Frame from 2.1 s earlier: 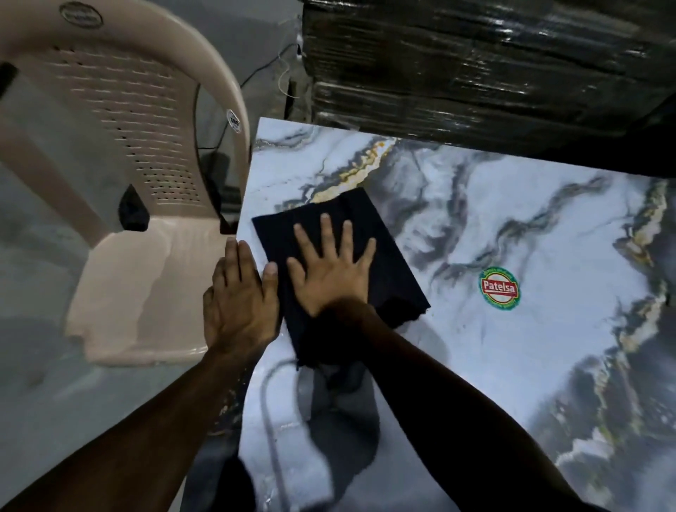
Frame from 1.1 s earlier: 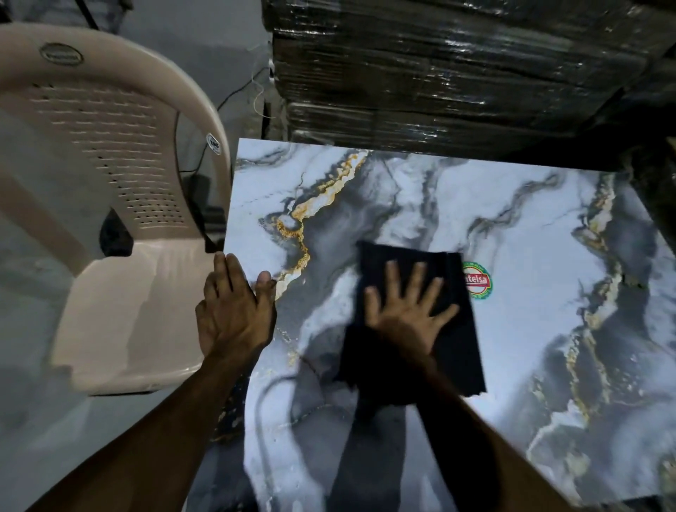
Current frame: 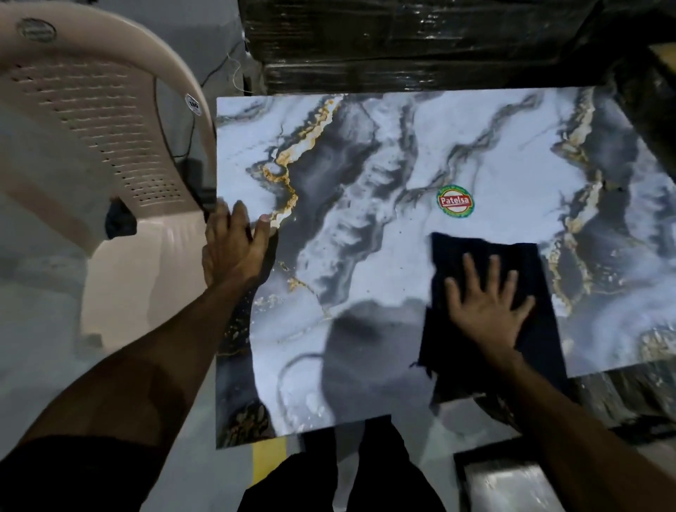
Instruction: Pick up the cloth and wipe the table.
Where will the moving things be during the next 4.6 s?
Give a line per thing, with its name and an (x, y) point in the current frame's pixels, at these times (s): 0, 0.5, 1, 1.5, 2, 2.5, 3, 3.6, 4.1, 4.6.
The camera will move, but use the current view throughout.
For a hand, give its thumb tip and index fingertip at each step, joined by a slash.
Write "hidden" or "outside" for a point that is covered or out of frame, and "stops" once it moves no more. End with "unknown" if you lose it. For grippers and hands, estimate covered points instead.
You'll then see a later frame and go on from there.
dark navy cloth: (491, 317) (387, 369) (395, 362) (454, 198) (410, 174) (356, 177) (350, 167) (377, 161) (429, 138) (470, 126)
left hand: (264, 219)/(243, 206) (300, 258)/(288, 234) (312, 242)/(289, 240) (315, 234)/(288, 234) (319, 228)/(288, 212) (315, 231)/(282, 216) (315, 231)/(282, 216) (317, 229)/(282, 214) (318, 230)/(284, 214) (346, 216)/(317, 197)
right hand: (449, 282)/(466, 258) (337, 378)/(344, 331) (351, 387)/(346, 339) (414, 205)/(410, 177) (382, 190)/(365, 166) (327, 190)/(308, 167) (312, 175)/(302, 150) (347, 159)/(344, 133) (403, 127)/(410, 109) (438, 112)/(455, 99)

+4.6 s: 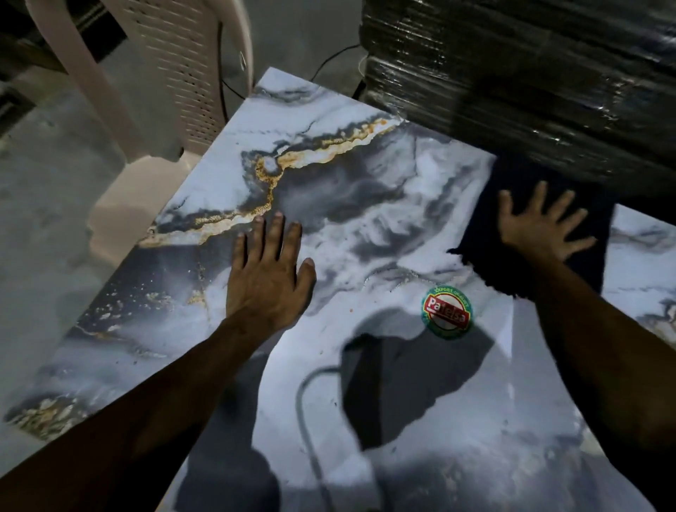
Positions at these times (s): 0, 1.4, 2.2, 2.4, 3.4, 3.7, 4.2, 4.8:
dark navy cloth: (539, 230) (471, 328) (392, 461) outside (372, 509) (573, 494) (566, 382) (526, 300)
left hand: (305, 258)/(291, 220) (301, 254)/(292, 221) (300, 254)/(295, 223) (304, 261)/(304, 230) (316, 315)/(314, 278) (380, 346)/(378, 304) (399, 333)/(390, 288) (399, 333)/(382, 283)
right hand: (502, 194)/(541, 189) (437, 291)/(477, 274) (349, 422)/(386, 386) (483, 451)/(530, 433) (321, 485)/(361, 436) (525, 441)/(566, 413) (516, 370)/(529, 326) (484, 296)/(488, 255)

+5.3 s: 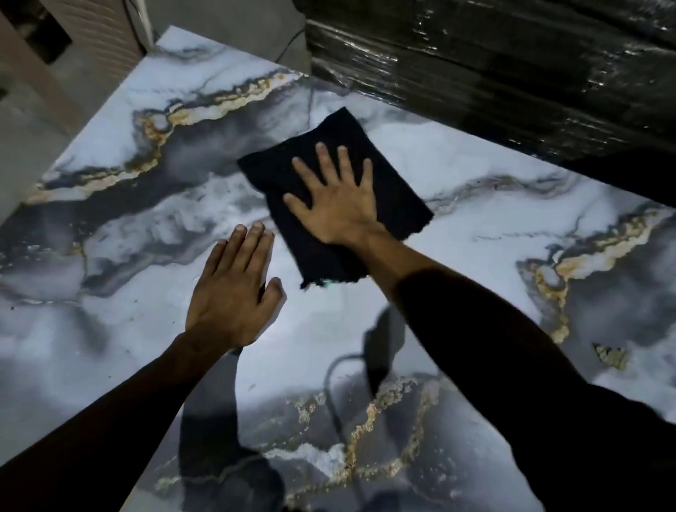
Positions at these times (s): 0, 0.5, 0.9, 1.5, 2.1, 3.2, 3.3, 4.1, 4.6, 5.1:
dark navy cloth: (335, 197) (326, 162) (531, 202) (525, 249) (427, 374) (531, 206) (447, 194) (528, 201) (641, 253) (625, 373)
left hand: (273, 279)/(263, 232) (273, 281)/(264, 234) (273, 279)/(262, 235) (271, 282)/(262, 236) (325, 271)/(322, 241) (348, 258)/(328, 214) (346, 258)/(327, 214) (348, 260)/(327, 218) (346, 261)/(326, 218) (347, 264)/(328, 223)
right hand: (292, 195)/(302, 159) (281, 159)/(294, 128) (505, 175)/(540, 167) (499, 219)/(538, 211) (401, 332)/(444, 311) (501, 173)/(534, 158) (410, 171)/(435, 146) (493, 173)/(525, 156) (624, 223)/(669, 227) (610, 318)/(659, 329)

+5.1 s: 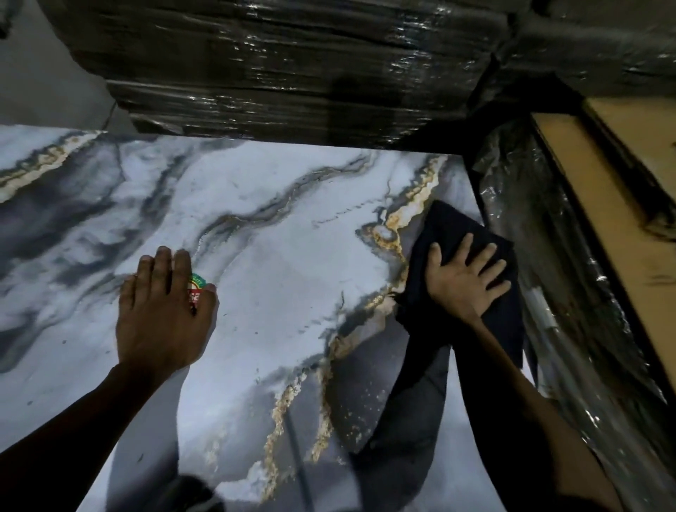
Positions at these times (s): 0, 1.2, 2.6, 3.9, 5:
dark navy cloth: (463, 283) (439, 197) (435, 300) (446, 482) (416, 475)
left hand: (206, 292)/(175, 261) (259, 261)/(245, 229) (123, 369)/(106, 333) (128, 369)/(120, 329) (295, 356)/(295, 310)
right hand: (435, 247)/(470, 241) (410, 177)/(434, 165) (394, 281)/(422, 259) (402, 442)/(438, 410) (372, 441)/(402, 406)

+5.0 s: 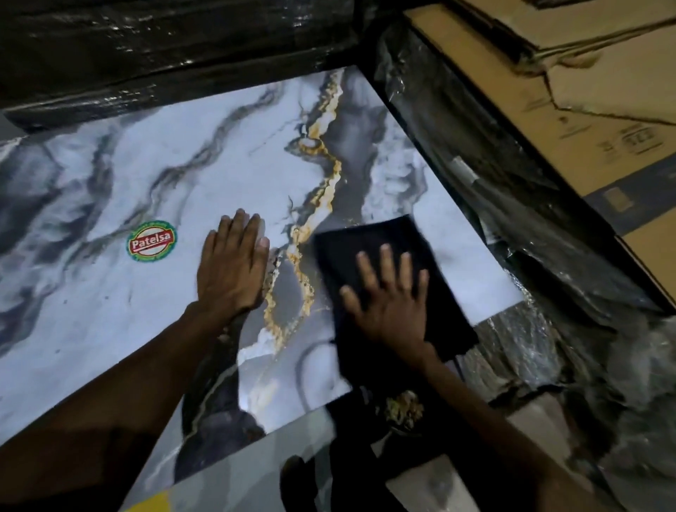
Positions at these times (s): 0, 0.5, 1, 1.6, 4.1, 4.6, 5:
dark navy cloth: (391, 301) (351, 235) (399, 169) (476, 299) outside outside hidden
left hand: (261, 240)/(253, 217) (258, 241)/(249, 219) (260, 240)/(248, 219) (263, 248)/(249, 223) outside unknown
right hand: (349, 290)/(365, 260) (301, 229)/(311, 197) (374, 153)/(385, 135) (444, 269)/(463, 256) outside outside unknown

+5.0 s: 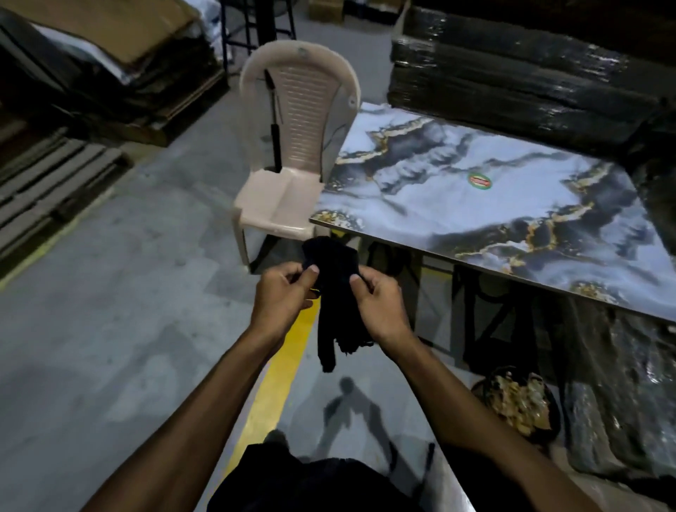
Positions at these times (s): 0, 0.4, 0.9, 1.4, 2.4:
dark navy cloth: (336, 298) (234, 262) (215, 217) (223, 158) (227, 114)
left hand: (316, 267)/(312, 286) (183, 210)/(238, 228) (182, 186)/(181, 182) (211, 152)/(210, 142) (218, 97)/(216, 96)
right hand: (353, 276)/(338, 277) (252, 249)/(231, 233) (223, 197)/(207, 183) (231, 143)/(240, 127) (242, 111)/(242, 105)

